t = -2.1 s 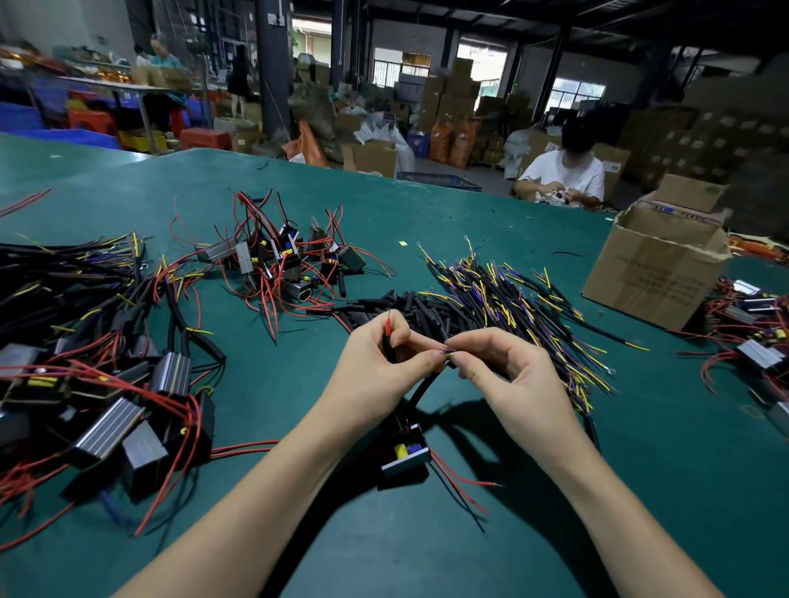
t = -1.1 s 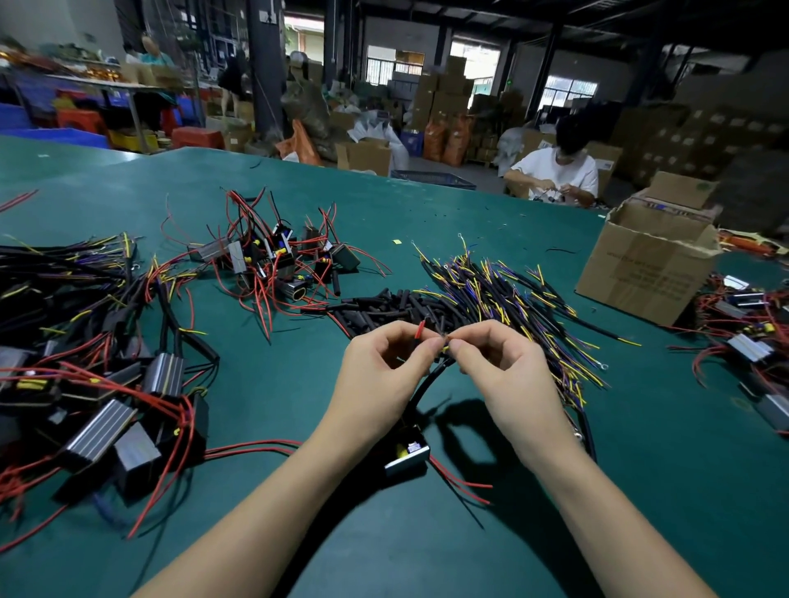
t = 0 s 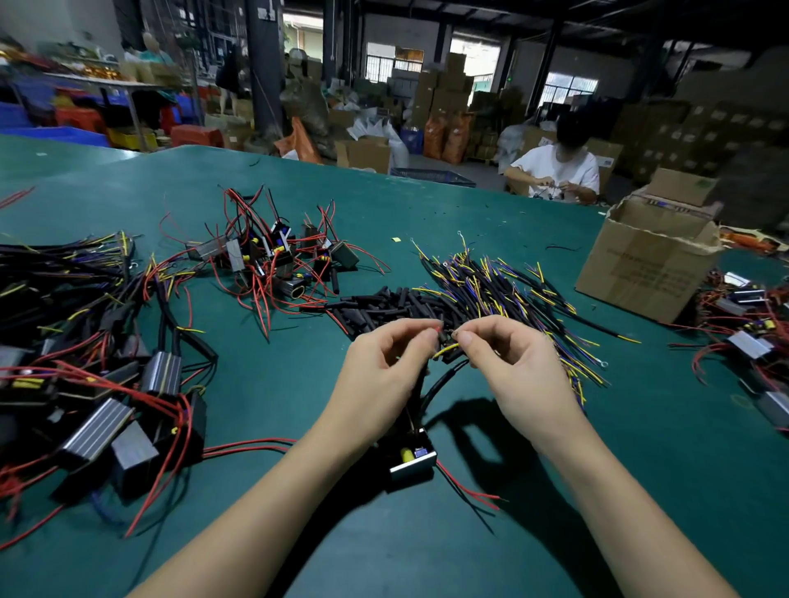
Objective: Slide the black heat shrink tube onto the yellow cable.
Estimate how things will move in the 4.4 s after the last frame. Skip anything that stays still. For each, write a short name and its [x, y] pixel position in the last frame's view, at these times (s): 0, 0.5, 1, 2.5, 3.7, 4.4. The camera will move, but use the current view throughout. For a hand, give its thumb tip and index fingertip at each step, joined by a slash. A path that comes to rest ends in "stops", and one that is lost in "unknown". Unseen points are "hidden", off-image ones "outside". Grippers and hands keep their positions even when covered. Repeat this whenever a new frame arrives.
black electronic module with red wires: [409, 456] [409, 460] [409, 465] [385, 485] [393, 483] [396, 490]
black cable with yellow and purple wires: [449, 350] [455, 348] [449, 348] [603, 491] [457, 357] hidden
left hand: [434, 332]/[448, 326] [444, 335]/[453, 337] [444, 326]/[448, 340] [451, 350]/[443, 352] [438, 364]/[433, 367] [451, 354]/[446, 356]
right hand: [456, 332]/[452, 339] [458, 333]/[452, 336] [449, 334]/[444, 334] [454, 353]/[455, 360] [455, 354]/[454, 360] [450, 358]/[451, 364]

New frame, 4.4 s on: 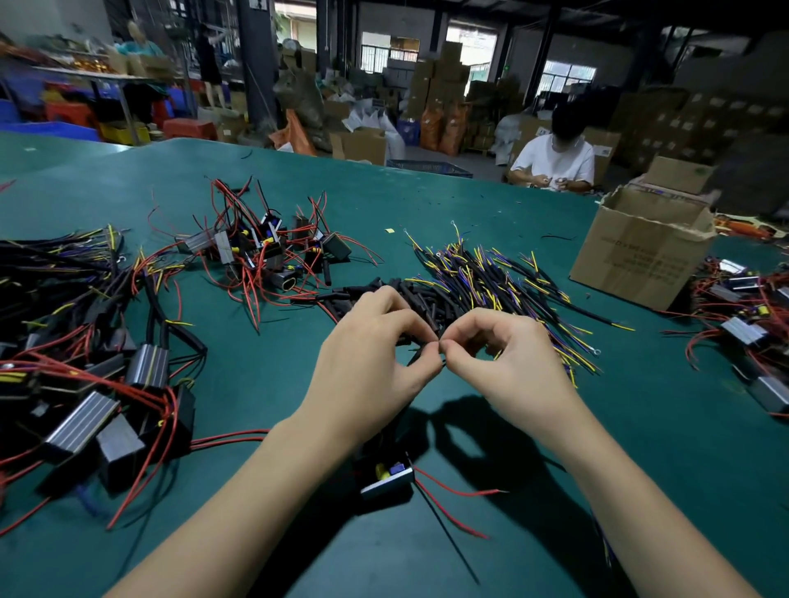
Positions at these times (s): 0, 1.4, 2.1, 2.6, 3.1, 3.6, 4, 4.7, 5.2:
black electronic module with red wires: [385, 478] [377, 492] [372, 504] [376, 490] [375, 484] [373, 491] [367, 501] [373, 492] [375, 486]
black cable with yellow and purple wires: hidden [476, 373] [447, 360] [474, 367] [475, 370] [468, 364] [576, 402] [590, 487] [590, 473]
left hand: [440, 342]/[434, 344] [438, 346]/[425, 357] [422, 350]/[420, 374] [436, 354]/[424, 353] [433, 347]/[430, 350] [424, 348]/[429, 361] [434, 355]/[433, 371] [437, 347]/[438, 351] [442, 348]/[439, 349]

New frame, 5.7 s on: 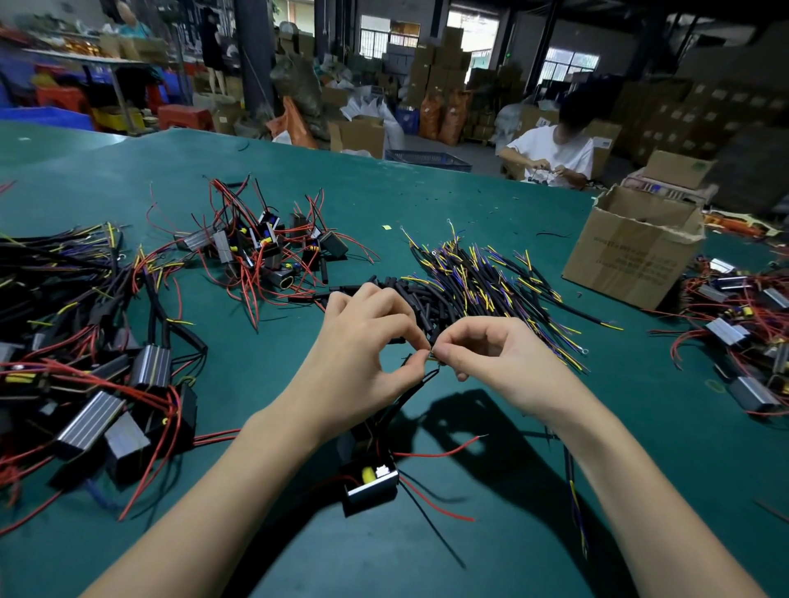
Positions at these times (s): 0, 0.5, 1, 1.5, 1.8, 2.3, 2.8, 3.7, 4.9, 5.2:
black electronic module with red wires: [370, 481] [372, 477] [375, 467] [371, 456] [368, 458] [361, 468] [389, 460] hidden hidden hidden
black cable with yellow and purple wires: [570, 469] [571, 463] [569, 459] [568, 477] [564, 481] [552, 439] [561, 453] [567, 475] [481, 381] [476, 383]
black heat shrink tube: hidden hidden hidden hidden [382, 366] [377, 369] [396, 376] [412, 339] [399, 364] [405, 371]
left hand: [432, 353]/[425, 353] [430, 344]/[427, 346] [422, 338]/[419, 337] [413, 323]/[409, 328] [401, 322]/[402, 330] [392, 337]/[387, 344] [414, 363]/[409, 354] [399, 337]/[406, 330] [395, 322]/[405, 316] [398, 339]/[398, 349]
right hand: [430, 349]/[432, 358] [432, 343]/[434, 353] [423, 336]/[425, 342] [417, 322]/[416, 331] [413, 319]/[415, 321] [410, 295]/[417, 308] [430, 328]/[425, 319] [447, 345]/[451, 352] [436, 373]/[432, 378] [436, 372]/[427, 372]

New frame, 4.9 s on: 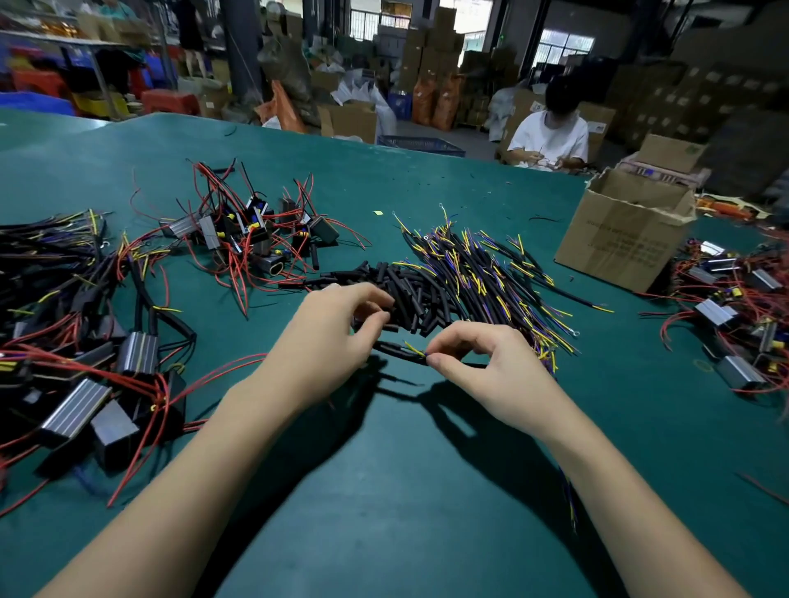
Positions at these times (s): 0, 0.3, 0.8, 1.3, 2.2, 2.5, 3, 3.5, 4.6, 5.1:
black electronic module with red wires: hidden hidden [300, 350] [299, 350] hidden hidden [290, 362] [284, 364] hidden hidden
black cable with yellow and purple wires: [475, 365] [469, 367] [553, 397] [555, 410] [556, 408] [556, 411] [557, 409] [557, 409] [562, 452] [561, 450]
left hand: [388, 308]/[398, 301] [392, 325]/[392, 334] [424, 341]/[414, 345] [411, 346]/[410, 351] [402, 339]/[414, 343] [415, 343]/[418, 347] [414, 337]/[419, 344] [406, 334]/[411, 345] [425, 328]/[427, 332] [425, 334]/[427, 335]
right hand: [429, 358]/[426, 362] [430, 356]/[420, 357] [423, 353]/[413, 356] [423, 348]/[420, 353] [428, 343]/[425, 345] [428, 345]/[423, 346] [423, 342]/[413, 336] [421, 342]/[420, 345] [436, 339]/[435, 343] [433, 340]/[436, 350]

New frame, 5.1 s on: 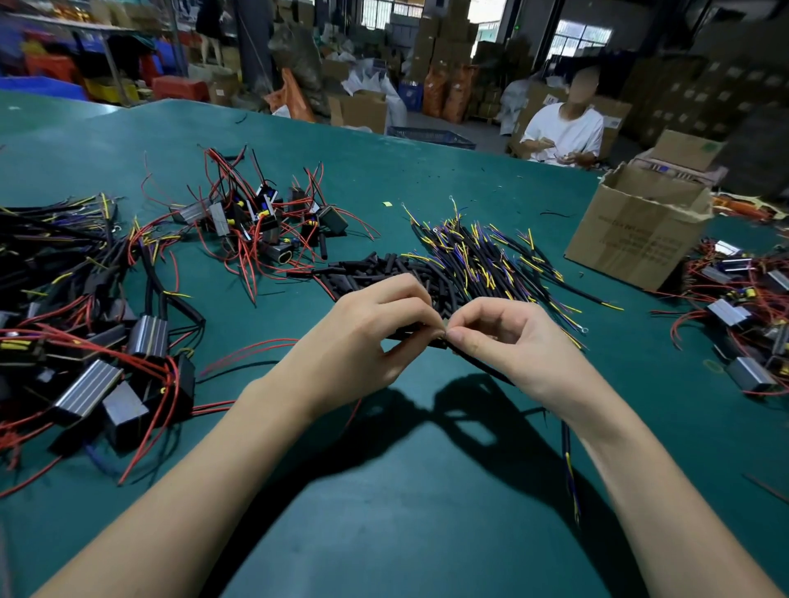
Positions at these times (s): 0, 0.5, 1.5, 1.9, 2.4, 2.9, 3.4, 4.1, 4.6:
black cable with yellow and purple wires: [566, 444] [572, 496] [565, 469] [564, 438] [563, 403] [562, 394] [565, 392] [564, 405] [567, 416]
left hand: [431, 324]/[434, 325] [426, 323]/[431, 331] [430, 322]/[428, 326] [419, 332]/[415, 343] [413, 344]/[415, 352] [415, 349]/[426, 343] [423, 337]/[419, 344] [416, 329]/[418, 328] [419, 331]/[420, 338]
right hand: [440, 331]/[442, 341] [441, 331]/[443, 335] [435, 330]/[438, 337] [443, 339]/[437, 344] [424, 350]/[428, 352] [424, 351]/[422, 366] [436, 343]/[437, 354] [431, 343]/[425, 342] [432, 345]/[438, 348]

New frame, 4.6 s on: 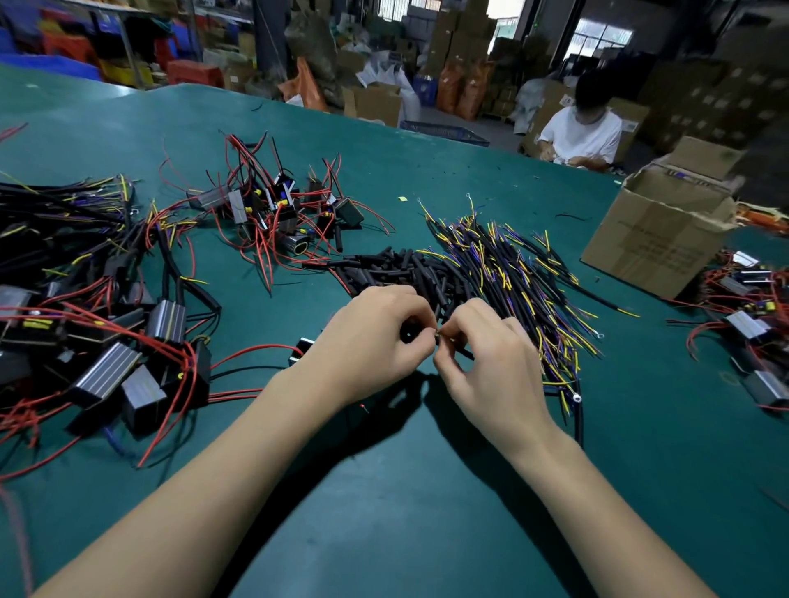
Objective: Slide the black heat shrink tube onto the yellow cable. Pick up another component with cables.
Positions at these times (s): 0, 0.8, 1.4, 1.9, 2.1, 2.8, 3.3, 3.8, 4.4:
black electronic module with red wires: [304, 351] hidden hidden hidden hidden hidden hidden [359, 332] [321, 237]
black cable with yellow and purple wires: [578, 417] [577, 416] [572, 411] [573, 411] [573, 411] [576, 404] [573, 394] [488, 322] [567, 444]
black heat shrink tube: hidden [408, 342] [414, 341] [415, 349] [417, 347] [420, 333] [425, 328] [419, 318] [393, 156]
left hand: [433, 326]/[433, 333] [411, 328]/[415, 332] [408, 329]/[424, 332] [415, 336]/[428, 339] [420, 332]/[430, 337] [414, 342]/[424, 323] [418, 332]/[428, 318] [375, 354]/[389, 318] [357, 247]/[358, 207]
right hand: [444, 340]/[450, 343] [437, 342]/[433, 347] [434, 343]/[430, 335] [434, 349]/[431, 352] [437, 344]/[434, 346] [438, 344]/[433, 326] [452, 344]/[449, 321] [449, 311]/[443, 309] [432, 109]/[431, 112]

